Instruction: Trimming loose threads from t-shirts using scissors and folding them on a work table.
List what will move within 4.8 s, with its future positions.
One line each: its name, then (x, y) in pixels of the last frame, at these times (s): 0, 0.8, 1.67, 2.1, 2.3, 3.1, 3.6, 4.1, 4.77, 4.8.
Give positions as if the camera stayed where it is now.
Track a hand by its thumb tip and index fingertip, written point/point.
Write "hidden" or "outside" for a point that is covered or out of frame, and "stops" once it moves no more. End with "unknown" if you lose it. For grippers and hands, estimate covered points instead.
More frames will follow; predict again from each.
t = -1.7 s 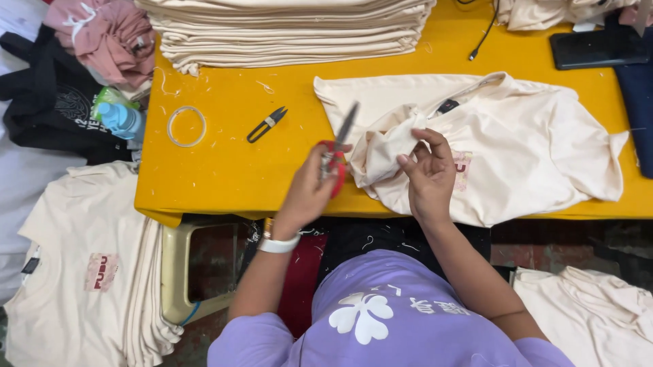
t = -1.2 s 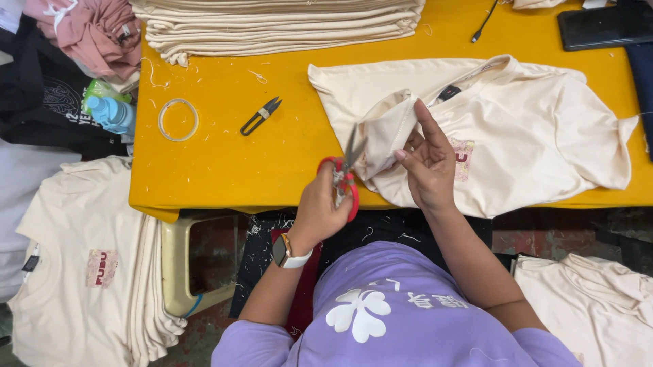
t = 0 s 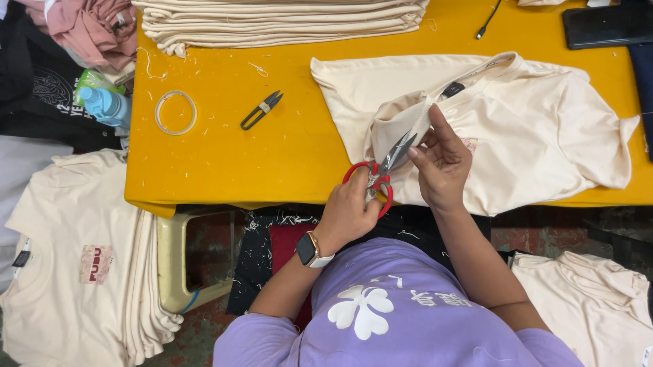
red-handled scissors: (381, 174) (392, 174) (400, 169) (402, 169) (400, 169) (401, 174) (392, 181) (396, 177) stops
left hand: (371, 200)/(371, 178) (385, 201)/(384, 178) (386, 198)/(389, 173) (393, 197)/(394, 171) (388, 197)/(392, 174) (390, 204)/(391, 178) (378, 210)/(380, 184) (380, 207)/(384, 183) (387, 205)/(390, 181) (388, 205)/(390, 181)
right hand: (408, 150)/(438, 109) (415, 153)/(445, 113) (415, 160)/(443, 120) (412, 163)/(441, 120) (422, 160)/(450, 116) (418, 156)/(447, 123) (420, 159)/(439, 117) (420, 158)/(449, 117) (426, 156)/(447, 130) (425, 155)/(446, 129)

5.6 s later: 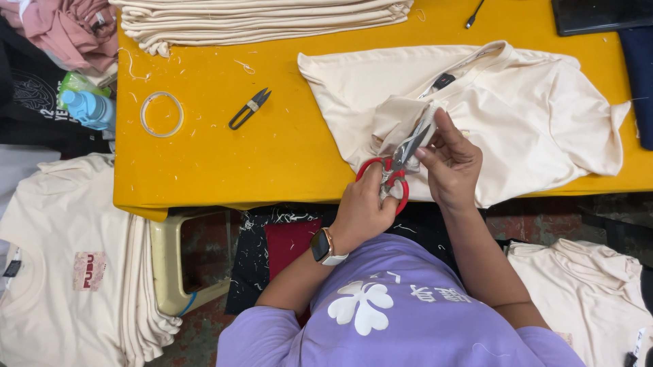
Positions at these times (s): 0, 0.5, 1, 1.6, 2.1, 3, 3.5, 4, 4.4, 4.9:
cream FUBU t-shirt: (480, 118) (479, 118) (480, 118) (479, 119) (480, 117) (467, 101) (365, 95) (478, 85) (475, 82) (470, 111)
red-handled scissors: (394, 168) (396, 166) (388, 174) (397, 168) (261, 126) (212, 146) stops
left hand: (388, 197)/(386, 170) (391, 196)/(391, 170) (383, 204)/(382, 180) (392, 198)/(391, 173) (268, 154)/(257, 133) (350, 40)/(350, 14) (121, 110)/(81, 75) outside (392, 153)/(389, 142) (400, 220)/(384, 190)
right hand: (416, 151)/(442, 115) (412, 155)/(439, 117) (414, 154)/(441, 115) (413, 155)/(440, 119) (423, 142)/(440, 104) (581, 146)/(586, 152) outside outside (418, 149)/(420, 148) (409, 202)/(412, 200)

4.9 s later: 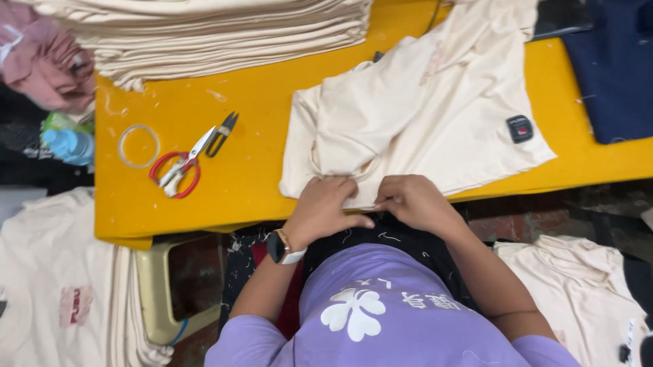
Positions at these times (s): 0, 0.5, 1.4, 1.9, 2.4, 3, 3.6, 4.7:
cream FUBU t-shirt: (423, 117) (435, 117) (434, 118) (438, 124) (440, 119) (438, 124) (437, 125) (433, 128)
left hand: (370, 226)/(354, 198) (350, 208)/(353, 198) (225, 139)/(217, 133) (380, 209)/(378, 196) (369, 202)/(361, 176) (364, 206)/(360, 188) stops
right hand: (379, 207)/(382, 205) (486, 151)/(477, 143) (434, 143)/(422, 172) (422, 189)/(421, 192) (390, 137)/(391, 133) (376, 176)/(378, 171) (372, 174)/(377, 171) (386, 162)/(385, 167)

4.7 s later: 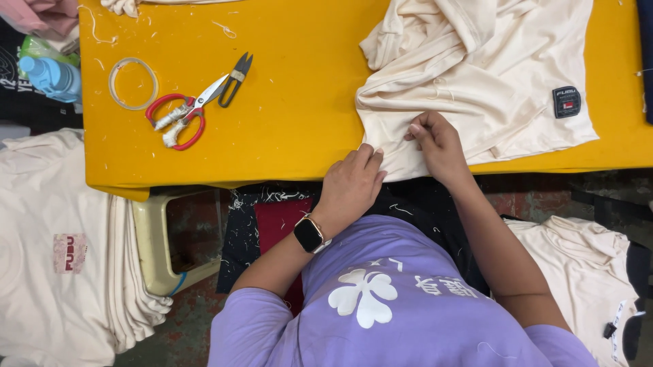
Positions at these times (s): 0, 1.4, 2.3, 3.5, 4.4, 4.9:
cream FUBU t-shirt: (477, 87) (481, 86) (498, 69) (461, 64) (496, 61) (478, 84)
black thread snips: (236, 81) (388, 139) (273, 112) stops
left hand: (383, 175)/(381, 155) (389, 146)/(382, 132) (391, 132)/(379, 130) (204, 87)/(212, 72) (291, 129)/(277, 80) (292, 144)/(325, 101)
right hand: (414, 124)/(411, 130) (408, 128)/(405, 133) (472, 136)/(486, 111) (633, 166)/(630, 147) unknown

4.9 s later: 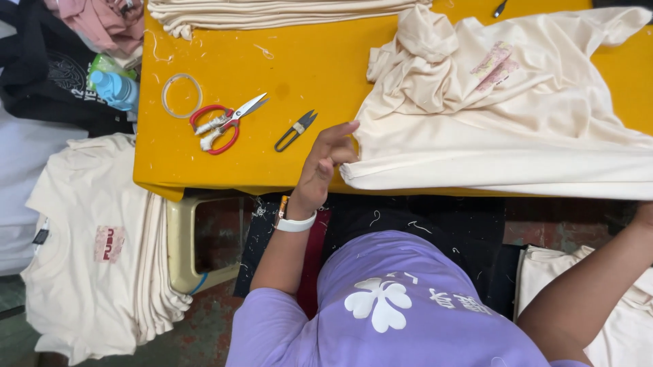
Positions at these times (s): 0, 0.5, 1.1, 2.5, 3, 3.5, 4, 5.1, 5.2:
cream FUBU t-shirt: (495, 112) (506, 107) (510, 109) (486, 75) (486, 74) (488, 74) (489, 74) (481, 75) (482, 75)
red-handled scissors: (225, 123) (225, 123) (225, 123) (430, 154) (423, 144) (439, 137) (458, 135) (416, 164) (417, 165)
left hand: (317, 159)/(350, 122) (337, 139)/(322, 112) (274, 121)/(275, 88) (454, 165)/(440, 153) (458, 147)/(440, 140) (465, 151)/(448, 137) (469, 149)/(458, 134) (388, 179)/(406, 157) (387, 179)/(401, 163)

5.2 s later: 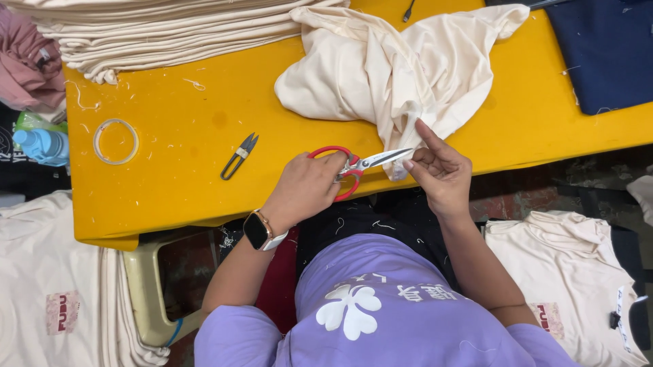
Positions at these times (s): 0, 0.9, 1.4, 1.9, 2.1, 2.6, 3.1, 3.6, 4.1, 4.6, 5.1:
red-handled scissors: (352, 167) (377, 181) (384, 182) (386, 182) (386, 186) stops
left hand: (332, 185)/(342, 168) (368, 205)/(371, 180) (377, 206)/(380, 181) (378, 207)/(382, 181) (377, 211)/(383, 191) (380, 211)/(385, 187) (380, 212)/(384, 186) (378, 213)/(379, 188) (374, 212)/(378, 189) (376, 214)/(380, 192) (380, 213)/(384, 191)
right hand: (403, 165)/(420, 125) (417, 160)/(447, 117) (416, 161)/(447, 122) (415, 162)/(441, 126) (420, 161)/(438, 133) (414, 164)/(433, 131) (415, 166)/(434, 133) (417, 162)/(434, 134) (418, 159)/(435, 133) (417, 161)/(432, 134) (406, 168)/(427, 131)

